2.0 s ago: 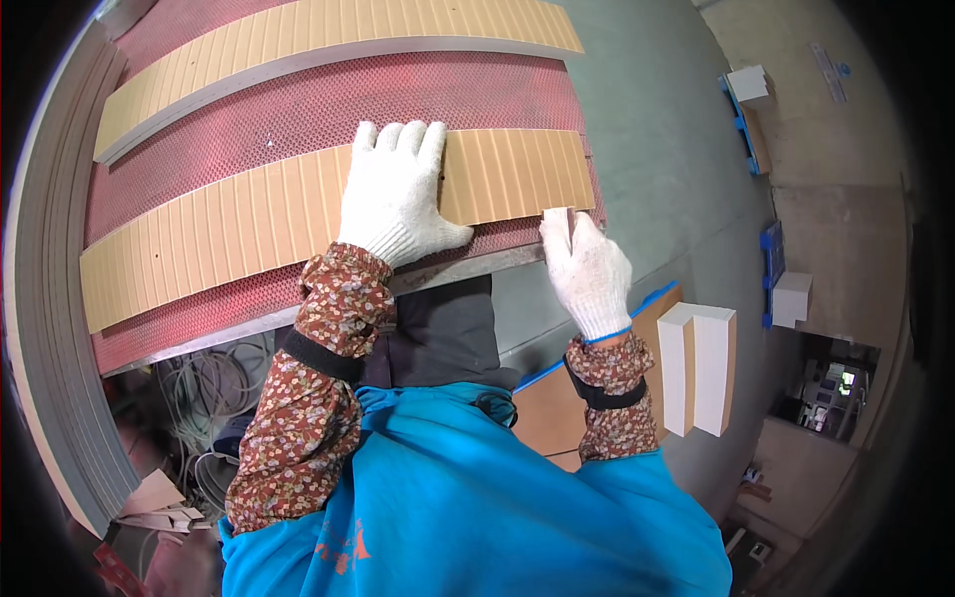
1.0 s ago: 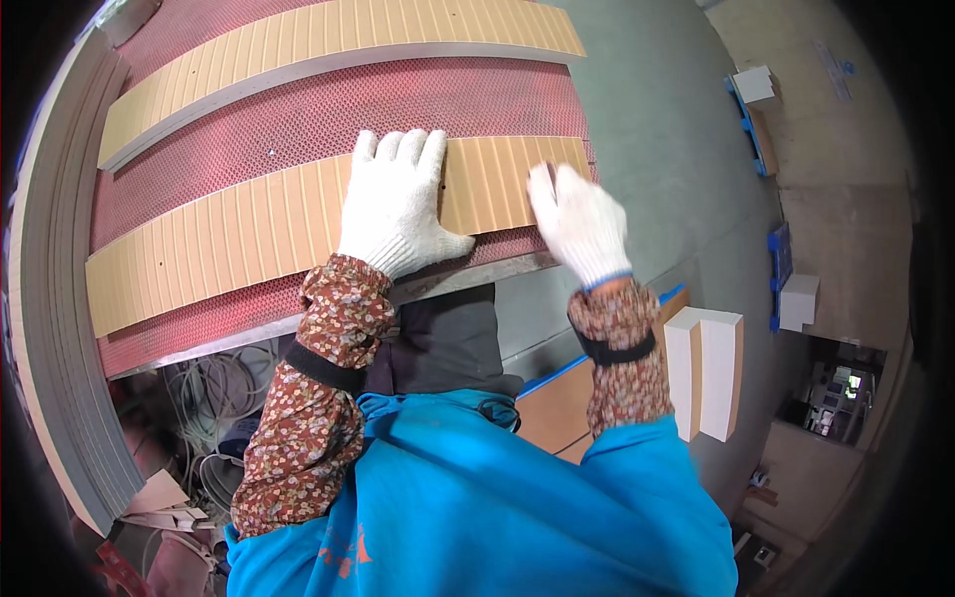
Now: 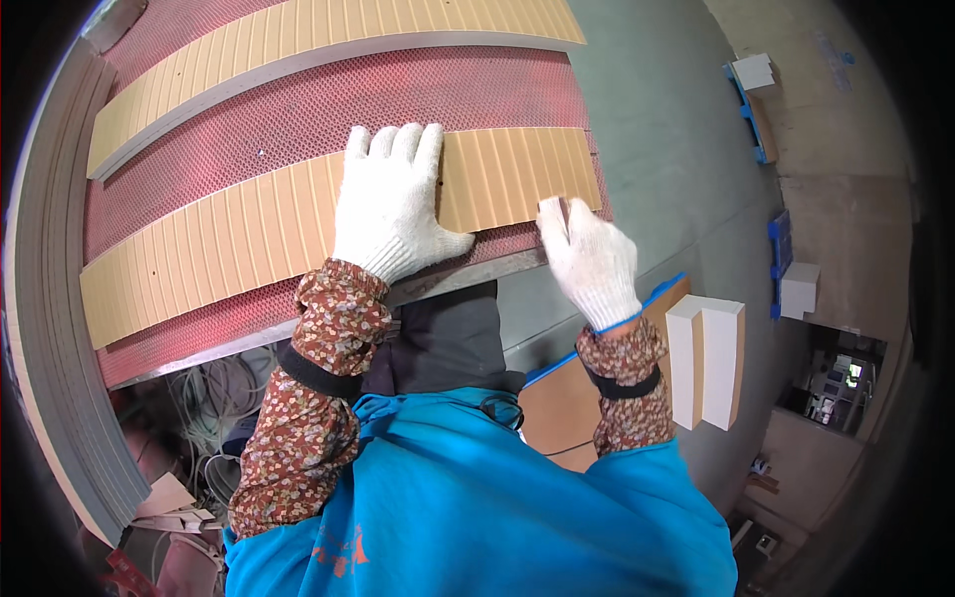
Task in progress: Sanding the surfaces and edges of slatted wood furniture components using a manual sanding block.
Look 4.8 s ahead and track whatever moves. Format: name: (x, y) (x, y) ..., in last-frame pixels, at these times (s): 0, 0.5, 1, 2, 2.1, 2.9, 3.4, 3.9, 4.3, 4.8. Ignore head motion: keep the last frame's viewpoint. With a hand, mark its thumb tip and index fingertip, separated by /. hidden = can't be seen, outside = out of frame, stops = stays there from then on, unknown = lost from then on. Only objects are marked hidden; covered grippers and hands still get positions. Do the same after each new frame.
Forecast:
small sanding block: (557, 207) (537, 137) (574, 217) (568, 202) (567, 201) (578, 230) (580, 205) (564, 118) (568, 178) (583, 135)
right hand: (546, 207)/(565, 226) (533, 142)/(549, 159) (563, 220)/(579, 234) (559, 196)/(575, 219) (559, 200)/(575, 223) (566, 233)/(581, 245) (572, 204)/(587, 225) (555, 120)/(568, 141) (565, 188)/(573, 181) (572, 131)/(586, 146)

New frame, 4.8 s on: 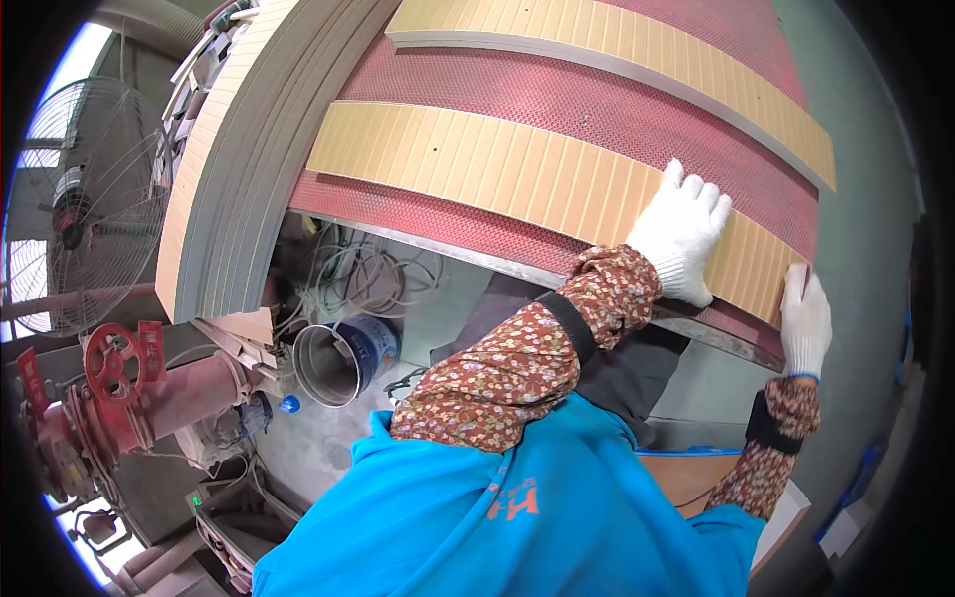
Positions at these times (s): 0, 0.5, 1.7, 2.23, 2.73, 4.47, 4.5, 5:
grooved tan wood panel: (582, 191) (593, 196) (600, 198) (602, 201) (597, 200) (600, 199) (599, 199) (577, 190)
small sanding block: (803, 275) (778, 349) (802, 279) (809, 256) (779, 352) (814, 270) (812, 278) (762, 358)
left hand: (704, 284)/(720, 198) (698, 280)/(719, 203) (693, 289)/(721, 197) (693, 289)/(720, 198) (694, 286)/(719, 198) (696, 285)/(722, 197) (694, 285)/(721, 196) (670, 281)/(705, 188)
right hand: (799, 266)/(799, 285) (774, 341)/(769, 357) (800, 278)/(796, 299) (807, 250)/(803, 272) (776, 350)/(773, 370) (811, 265)/(808, 283) (810, 274)/(806, 293) (761, 358)/(754, 375)

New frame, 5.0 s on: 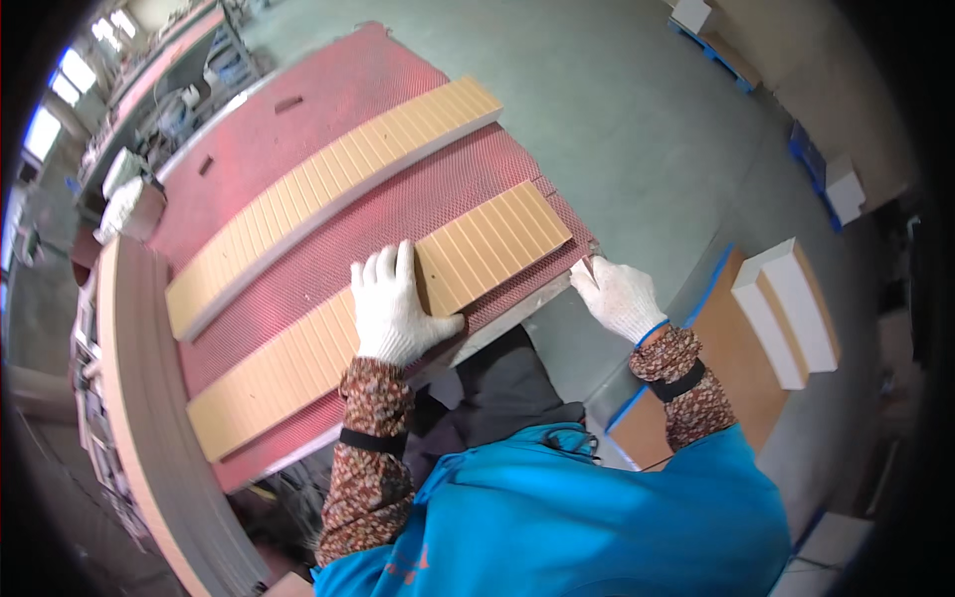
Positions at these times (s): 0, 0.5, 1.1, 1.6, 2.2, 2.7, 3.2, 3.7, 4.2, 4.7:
grooved tan wood panel: (336, 343) (355, 313) (308, 198) (325, 180) (334, 173) (271, 212) (266, 230) (297, 200) (313, 184) (317, 180)
small sanding block: (583, 266) (551, 258) (557, 268) (563, 274) (570, 281) (595, 264) (594, 262) (578, 276) stops
left hand: (453, 319)/(404, 245) (369, 363)/(331, 285) (325, 258)/(287, 187) (333, 231)/(310, 167) (335, 228)/(318, 161) (322, 232)/(298, 169) (315, 241)/(289, 187) (304, 247)/(282, 184) (357, 214)/(329, 144) (357, 212)/(333, 146)
right hand: (578, 269)/(596, 280) (547, 262)/(558, 276) (553, 271)/(567, 289) (556, 277)/(573, 294) (562, 285)/(579, 298) (578, 268)/(587, 273) (585, 265)/(593, 268) (567, 277)/(583, 282) (560, 282)/(580, 294) (565, 287)/(582, 294)

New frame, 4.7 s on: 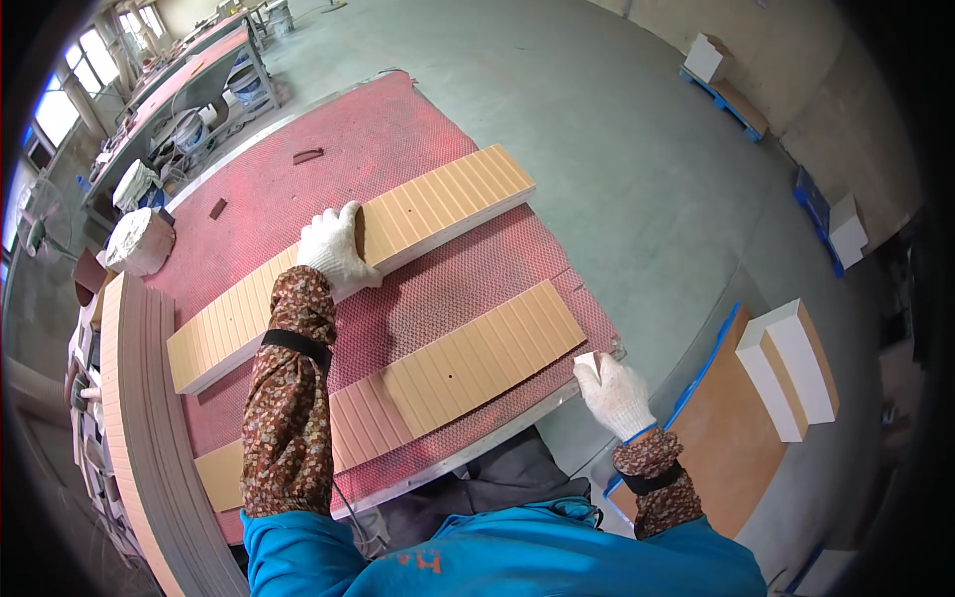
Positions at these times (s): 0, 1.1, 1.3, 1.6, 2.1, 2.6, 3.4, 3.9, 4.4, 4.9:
grooved tan wood panel: (337, 251) (313, 268) stops
small sanding block: (588, 361) (591, 359) (589, 353) (594, 330) (592, 334) (560, 277) (574, 302) (551, 260) (599, 345) (578, 326)
left hand: (376, 282)/(352, 206) (411, 299)/(374, 211) (498, 379)/(453, 293) (512, 381)/(463, 315) (511, 387)/(464, 323) stops
right hand: (580, 368)/(595, 373) (581, 363)/(598, 371) (581, 357)/(599, 364) (585, 339)/(604, 344) (583, 338)/(604, 344) (556, 283)/(578, 290) (568, 308)/(590, 313) (545, 268)/(567, 272) (588, 355)/(608, 356) (567, 331)/(589, 336)

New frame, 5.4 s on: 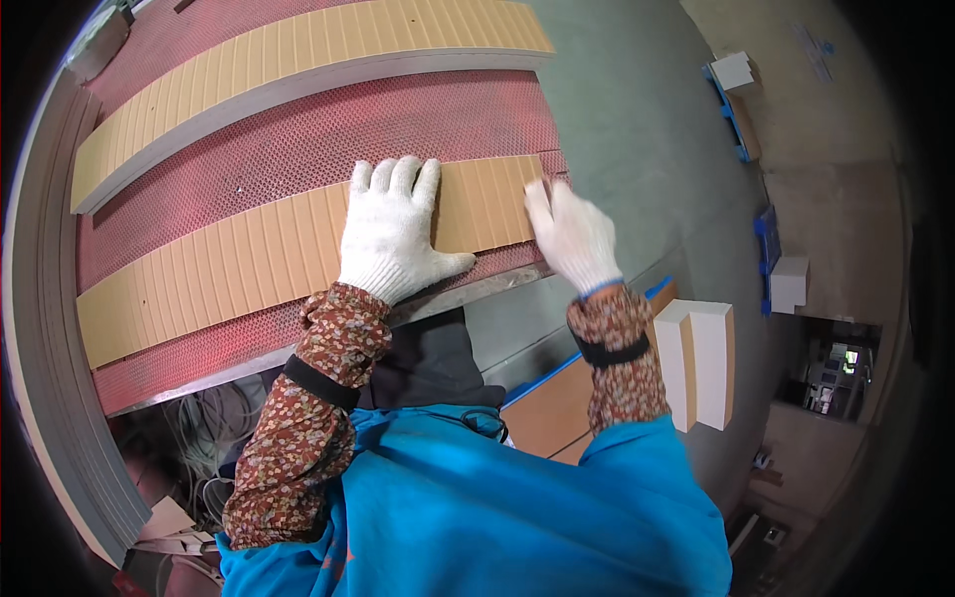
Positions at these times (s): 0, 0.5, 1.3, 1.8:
small sanding block: (540, 188) (531, 138) (526, 142) (524, 239)
left hand: (461, 248)/(432, 162) (463, 248)/(431, 163) (454, 247)/(422, 160) (438, 246)/(403, 157)
right hand: (533, 192)/(549, 206) (524, 144)/(540, 163) (520, 145)/(536, 165) (512, 245)/(531, 254)

